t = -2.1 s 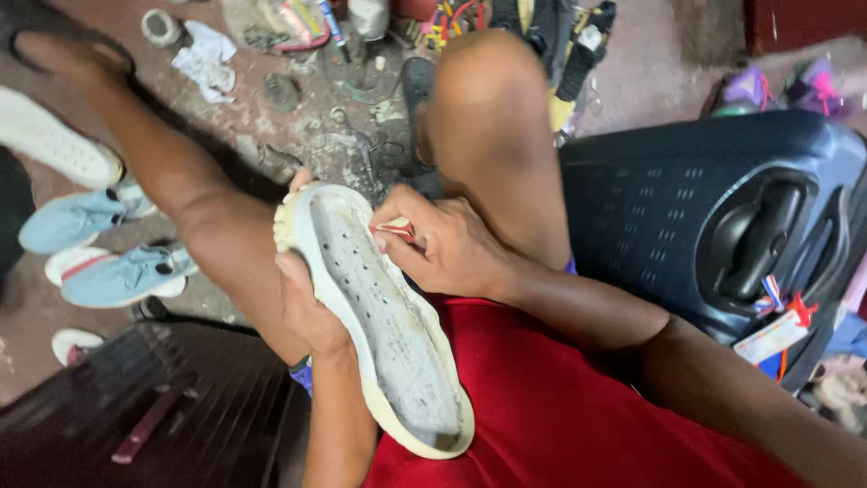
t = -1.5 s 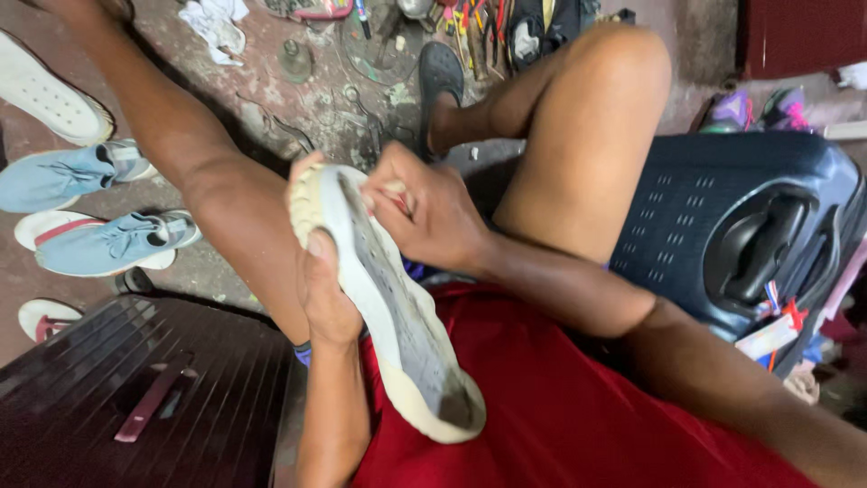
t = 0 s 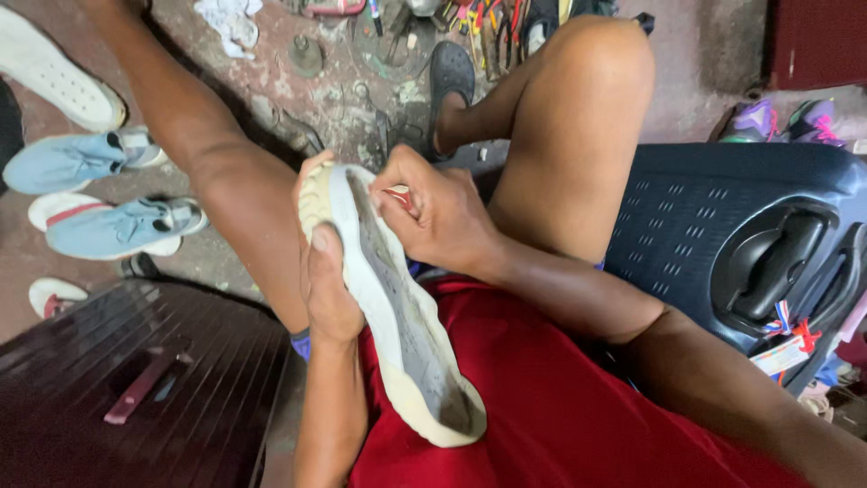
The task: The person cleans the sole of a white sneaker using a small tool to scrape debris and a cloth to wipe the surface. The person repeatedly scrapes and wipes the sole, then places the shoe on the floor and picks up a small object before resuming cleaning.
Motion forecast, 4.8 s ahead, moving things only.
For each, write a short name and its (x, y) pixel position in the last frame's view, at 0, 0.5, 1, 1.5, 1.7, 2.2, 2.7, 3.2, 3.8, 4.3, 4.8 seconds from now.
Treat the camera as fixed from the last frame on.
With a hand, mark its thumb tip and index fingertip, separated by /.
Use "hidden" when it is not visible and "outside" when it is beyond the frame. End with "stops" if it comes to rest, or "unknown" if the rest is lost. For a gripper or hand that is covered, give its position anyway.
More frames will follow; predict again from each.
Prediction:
white sneaker sole: (389, 304) (385, 303) (367, 302) (380, 281) (368, 265) (356, 260) (315, 177) (334, 146) (359, 132) (351, 136) (351, 136)
folded red sandpaper piece: (400, 198) (400, 212) (427, 120) (426, 173) (392, 170) hidden hidden hidden hidden hidden hidden
left hand: (312, 227)/(324, 159) (301, 236)/(312, 166) (245, 244)/(289, 162) (308, 206)/(352, 180) (291, 196)/(333, 171) (273, 208)/(324, 178) (267, 126)/(260, 115) (291, 104)/(277, 107) (325, 74)/(332, 89) (400, 158)/(389, 163) (403, 217)/(394, 213)
right hand: (379, 201)/(390, 191) (376, 213)/(384, 205) (415, 121)/(414, 104) (398, 181)/(400, 158) (380, 189)/(373, 180) (555, 103)/(571, 101) (551, 58)/(550, 52) (455, 77)/(454, 76) (425, 80)/(421, 74) (435, 44)/(421, 50) unknown

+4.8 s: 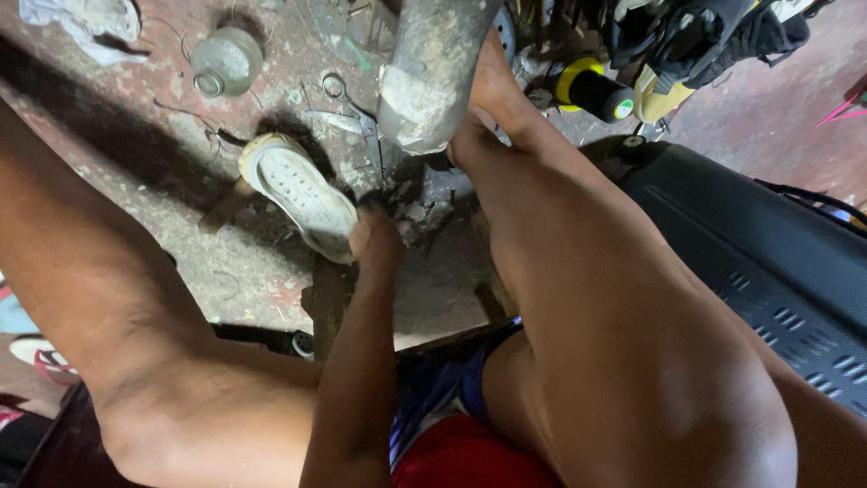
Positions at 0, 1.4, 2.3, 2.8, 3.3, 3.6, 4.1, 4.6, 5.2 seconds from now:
small white cloth scrap: hidden (403, 195) (425, 178) (410, 171) (417, 173) (410, 173) (412, 179) (404, 181) (415, 181)
left hand: (392, 222)/(378, 215) (389, 201)/(371, 179) (405, 183)/(404, 178) (402, 184)/(384, 174) (407, 184)/(387, 186) (401, 187)/(386, 188) (405, 191)/(383, 165) (394, 187)/(380, 182) (406, 184)/(386, 197)

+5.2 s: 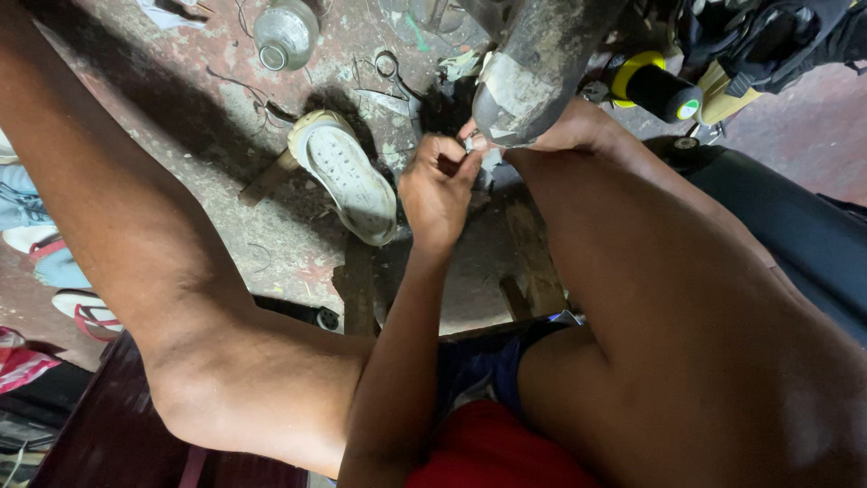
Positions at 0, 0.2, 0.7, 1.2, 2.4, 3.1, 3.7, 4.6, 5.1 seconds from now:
small white cloth scrap: (482, 150) (487, 140) (492, 130) (498, 119) hidden hidden hidden hidden hidden
clear glass bottle: (284, 35) (284, 35) (295, 43) (407, 152) (470, 202) (469, 210) (458, 167) outside outside
left hand: (481, 148)/(459, 157) (427, 138)/(405, 138) (322, 67)/(242, 17) (424, 162)/(384, 130) (483, 187)/(452, 183) (483, 177)/(457, 173) (477, 169)/(448, 128) outside (265, 17)/outside
right hand: (485, 148)/(467, 133) (488, 135)/(467, 121) (490, 115)/(472, 93) (495, 97)/(487, 83) (480, 139)/(471, 86) (484, 142)/(478, 85) (489, 127)/(494, 59) (512, 94)/(496, 74) (516, 90)/(502, 75)

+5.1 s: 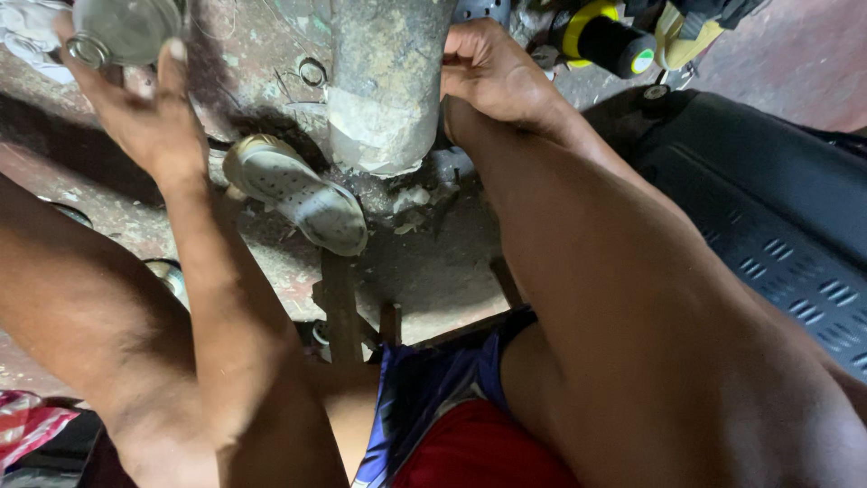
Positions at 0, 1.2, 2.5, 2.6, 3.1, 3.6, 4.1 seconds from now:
white sneaker sole: (297, 194) outside outside outside outside outside outside
left hand: (171, 71)/(81, 46) outside outside outside outside outside outside
right hand: (419, 82)/(399, 70) outside outside outside outside outside outside

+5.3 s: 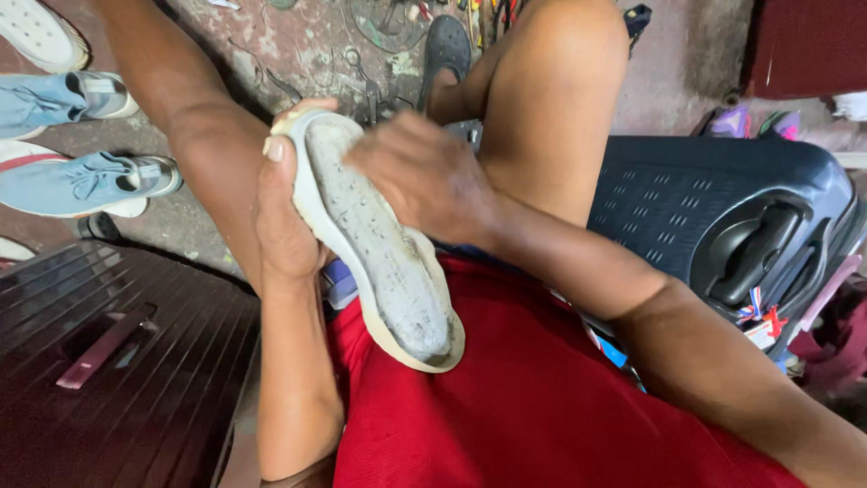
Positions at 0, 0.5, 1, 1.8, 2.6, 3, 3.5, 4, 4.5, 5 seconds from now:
white sneaker sole: (371, 241) (374, 243) (360, 251) (352, 253) (351, 260) (342, 250) (347, 261) (337, 253) (341, 254) (350, 264)
small white cloth scrap: hidden hidden hidden hidden (296, 218) (333, 287) (306, 256) (331, 291) (327, 286) (293, 248)
left hand: (264, 149)/(316, 115) (262, 149)/(320, 124) (217, 162)/(309, 121) (221, 172)/(310, 128) (209, 173)/(308, 127) (203, 173)/(302, 124) (201, 174)/(306, 129) (188, 181)/(296, 126) (200, 184)/(309, 133) (195, 188)/(309, 134)
right hand: (368, 196)/(352, 174) (366, 185)/(355, 171) (391, 241)/(371, 222) (345, 273)/(326, 263) (339, 250)/(299, 226) (343, 277)/(322, 261) (333, 264)/(311, 250) (347, 286)/(324, 271) (334, 279)/(318, 262) (322, 262)/(307, 244)

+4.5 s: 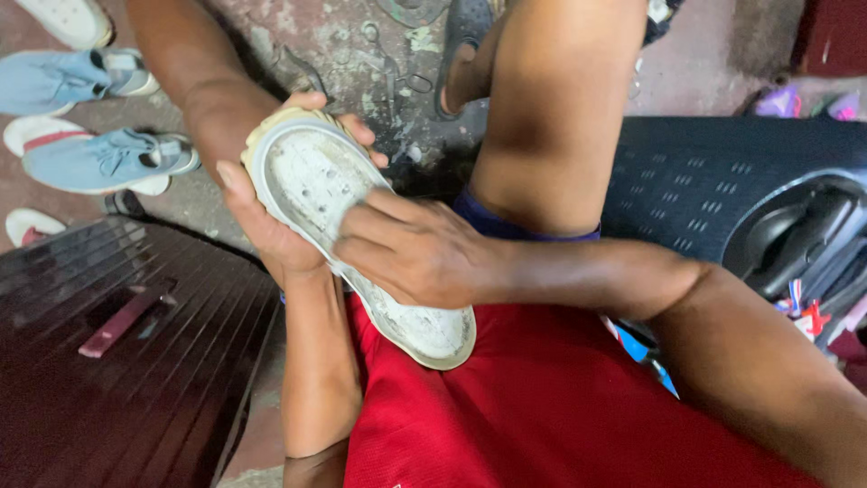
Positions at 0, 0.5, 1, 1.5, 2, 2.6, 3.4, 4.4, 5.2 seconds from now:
white sneaker sole: (352, 236) (360, 246) (358, 248) (351, 248) (350, 246) (349, 231) (371, 237) (368, 256) (377, 235)
small white cloth scrap: (336, 267) (302, 227) (303, 228) (303, 224) (303, 250) (346, 276) hidden (285, 180) hidden
left hand: (210, 158)/(322, 109) (205, 163)/(322, 110) (200, 163)/(319, 110) (192, 160)/(310, 108) (187, 166)/(307, 108) (193, 162)/(317, 107) (222, 154)/(302, 112) (217, 150)/(314, 104) (232, 149)/(321, 107)
right hand: (343, 261)/(327, 243) (331, 243)/(317, 224) (331, 230)/(315, 217) (341, 244)/(318, 228) (343, 255)/(322, 237) (366, 278)/(346, 261) (344, 185)/(332, 169) (318, 209)/(290, 184) (370, 177)/(365, 149)

